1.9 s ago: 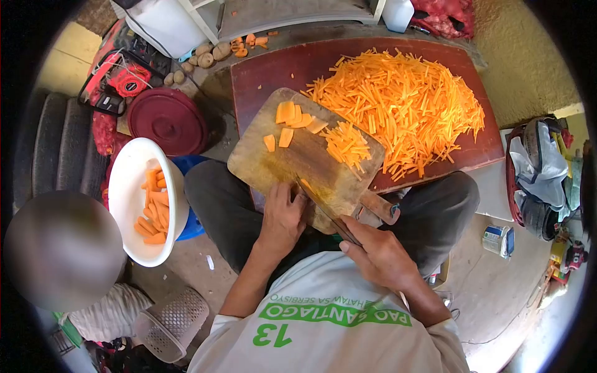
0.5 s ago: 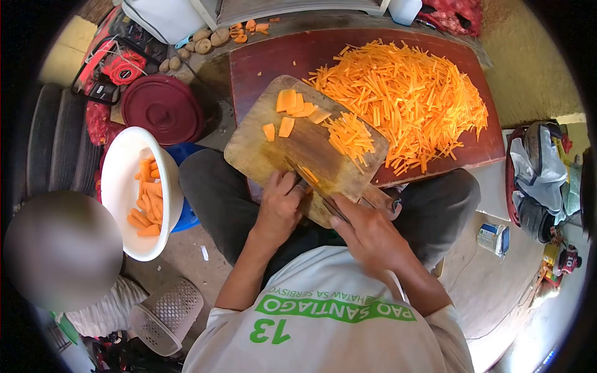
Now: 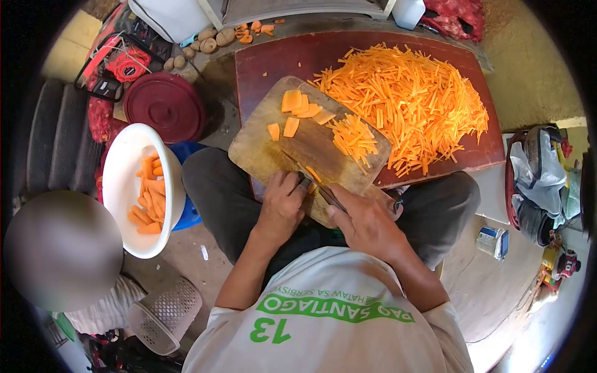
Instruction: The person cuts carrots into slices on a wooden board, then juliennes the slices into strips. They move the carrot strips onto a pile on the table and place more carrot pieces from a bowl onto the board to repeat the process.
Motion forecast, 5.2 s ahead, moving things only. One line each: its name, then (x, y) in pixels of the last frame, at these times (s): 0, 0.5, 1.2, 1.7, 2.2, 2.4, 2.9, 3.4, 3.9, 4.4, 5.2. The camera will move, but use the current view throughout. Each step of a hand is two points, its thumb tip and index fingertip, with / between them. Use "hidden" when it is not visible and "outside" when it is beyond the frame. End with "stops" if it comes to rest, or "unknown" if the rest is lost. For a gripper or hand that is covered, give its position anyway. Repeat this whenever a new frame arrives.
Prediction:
cleaver with wooden handle: (310, 177) (307, 184) (306, 186) (305, 186) (316, 200) (307, 193) (308, 192) (361, 159) (339, 187) (358, 176) (330, 201)
carrot slice: (291, 101) (291, 101) (291, 101) (291, 101) (291, 101) (291, 101) (291, 101) (291, 101) (291, 101) (290, 98) (300, 182)
left hand: (305, 199)/(309, 185) (302, 199)/(306, 185) (298, 202)/(304, 182) (297, 205)/(300, 185) (299, 208)/(300, 189) (299, 205)/(300, 188) (295, 189)/(292, 183) (314, 187)/(315, 180) (288, 160)/(283, 149) (295, 112)/(304, 86) (312, 197)/(309, 185)
right hand: (333, 213)/(332, 191) (331, 222)/(333, 197) (327, 218)/(326, 195) (326, 222)/(326, 201) (332, 231)/(333, 215) (327, 222)/(327, 203) (331, 225)/(329, 206) (380, 197)/(383, 175) (360, 218)/(359, 199) (371, 214)/(372, 193) (352, 240)/(354, 214)

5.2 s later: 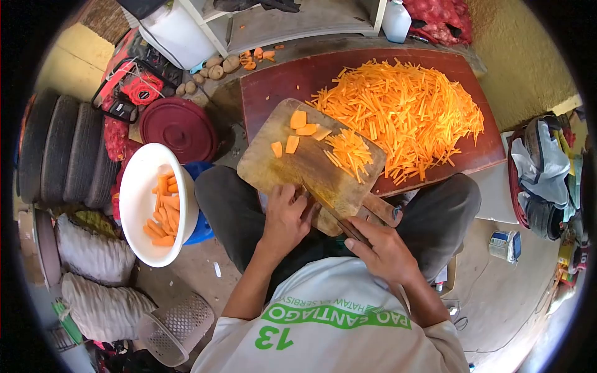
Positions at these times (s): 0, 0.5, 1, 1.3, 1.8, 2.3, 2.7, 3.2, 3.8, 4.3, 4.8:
cleaver with wooden handle: (327, 208) (322, 204) (322, 207) (318, 204) (321, 208) (319, 210) (319, 212) (309, 205) (303, 201) (319, 211) (315, 208)
left hand: (313, 207)/(309, 196) (313, 209)/(311, 194) (305, 215)/(309, 195) (308, 216)/(313, 197) (303, 219)/(312, 205) (305, 222)/(313, 209) (302, 224)/(308, 210) stops
right hand: (350, 243)/(350, 219) (341, 235)/(341, 212) (338, 238)/(340, 217) (336, 233)/(337, 214) (339, 239)/(339, 220) (336, 243)/(339, 223) (335, 246)/(337, 225) (323, 233)/(324, 212) (324, 229)/(326, 213) (337, 238)/(334, 220) (329, 233)/(329, 219)

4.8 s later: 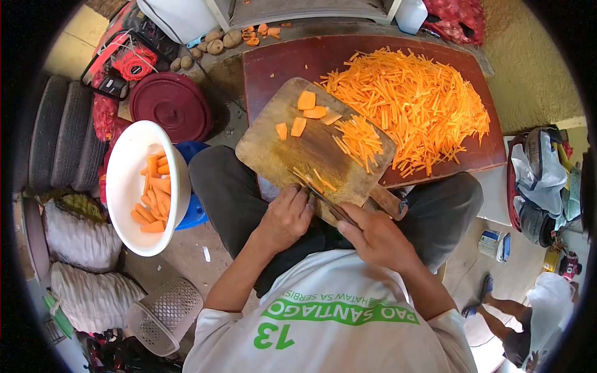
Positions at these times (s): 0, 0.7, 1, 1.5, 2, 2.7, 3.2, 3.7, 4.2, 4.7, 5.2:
cleaver with wooden handle: (323, 198) (335, 191) (357, 176) (329, 156) (331, 159) (331, 159) (331, 159) (331, 159) (331, 159) (330, 156) (353, 141)
left hand: (307, 212)/(311, 196) (313, 204)/(318, 186) (315, 185)/(321, 168) (300, 170)/(306, 160) (301, 169)/(308, 159) (293, 168)/(295, 159) (290, 163)/(289, 153) (291, 158)/(291, 149) (292, 162)/(292, 152) (297, 158)/(295, 145) (317, 128)/(313, 115)
right hand: (339, 226)/(338, 211) (352, 220)/(351, 197) (368, 209)/(370, 186) (340, 200)/(341, 172) (362, 216)/(368, 185) (516, 230)/(530, 225) (481, 168)/(494, 152) (445, 156)/(451, 138) (384, 207)/(384, 183) (363, 194)/(358, 173) (371, 178)/(370, 151)

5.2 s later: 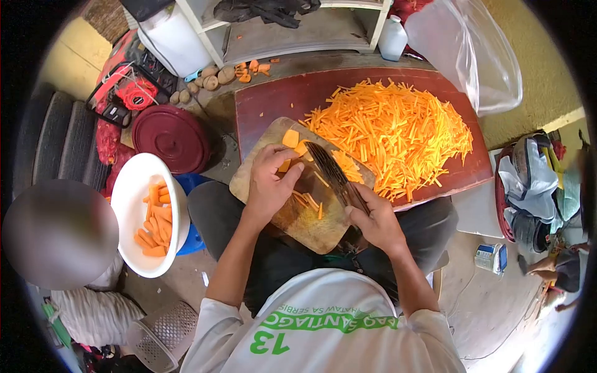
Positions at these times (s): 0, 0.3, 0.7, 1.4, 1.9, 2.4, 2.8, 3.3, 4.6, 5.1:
cleaver with wooden handle: (333, 175) (341, 175) (352, 172) (312, 225) (344, 195) (345, 201) (330, 204) (319, 214) (301, 202) (308, 209)
carrot slice: (301, 147) (301, 147) (301, 147) (301, 147) (303, 148) (304, 142) (303, 197) (298, 201) stops
left hand: (299, 167)/(295, 155) (321, 160)/(305, 133) (324, 171)/(324, 152) (277, 156)/(275, 141) (300, 162)/(308, 143) (297, 157)/(309, 141) (304, 208)/(302, 195) (298, 221)/(303, 205) stops
right hand: (348, 210)/(346, 185) (356, 202)/(347, 187) (372, 193)/(360, 175) (332, 258)/(329, 235) (361, 231)/(360, 209) (361, 238)/(360, 218) (345, 236)/(345, 212) (336, 242)/(337, 217) (314, 228)/(318, 216) (324, 238)/(326, 224)

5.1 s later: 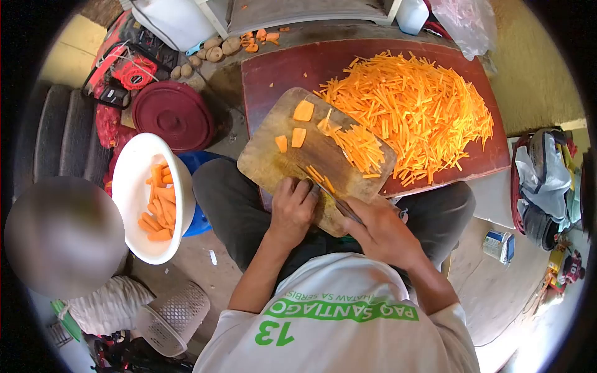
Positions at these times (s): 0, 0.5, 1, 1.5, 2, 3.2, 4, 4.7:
cleaver with wooden handle: (325, 189) (327, 195) (313, 183) (325, 196) (357, 176) (329, 187) (325, 191) (318, 182)
carrot slice: (298, 137) (298, 137) (298, 137) (298, 137) (299, 142) (318, 179) stops
left hand: (315, 203)/(317, 189) (312, 203)/(314, 191) (313, 200)/(314, 189) (294, 181)/(295, 173) (302, 152)/(305, 140) (315, 199)/(322, 182) (315, 202)/(317, 188) (314, 201)/(315, 187)
right hand: (343, 223)/(346, 207) (344, 227)/(343, 208) (333, 214)/(338, 200) (347, 228)/(347, 210) (371, 211)/(370, 193) (346, 222)/(347, 203) (342, 223)/(342, 203) (335, 211)/(338, 196)

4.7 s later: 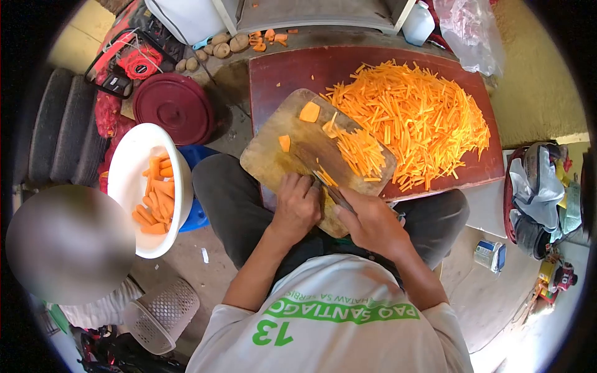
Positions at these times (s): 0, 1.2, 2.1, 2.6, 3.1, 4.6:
cleaver with wooden handle: (322, 182) (369, 172) (373, 173) (365, 183) (344, 185) (323, 171)
carrot slice: (330, 129) (336, 131) (342, 133) (322, 158) (323, 163) (315, 168)
left hand: (315, 201)/(317, 187) (331, 137)/(338, 118) (337, 133)/(343, 125) (320, 157)/(317, 151) (321, 185)/(321, 171) (310, 195)/(316, 176)
right hand: (338, 211)/(341, 196) (378, 211)/(380, 193) (381, 212)/(384, 192) (375, 217)/(376, 196) (354, 219)/(357, 195) (338, 200)/(345, 192)

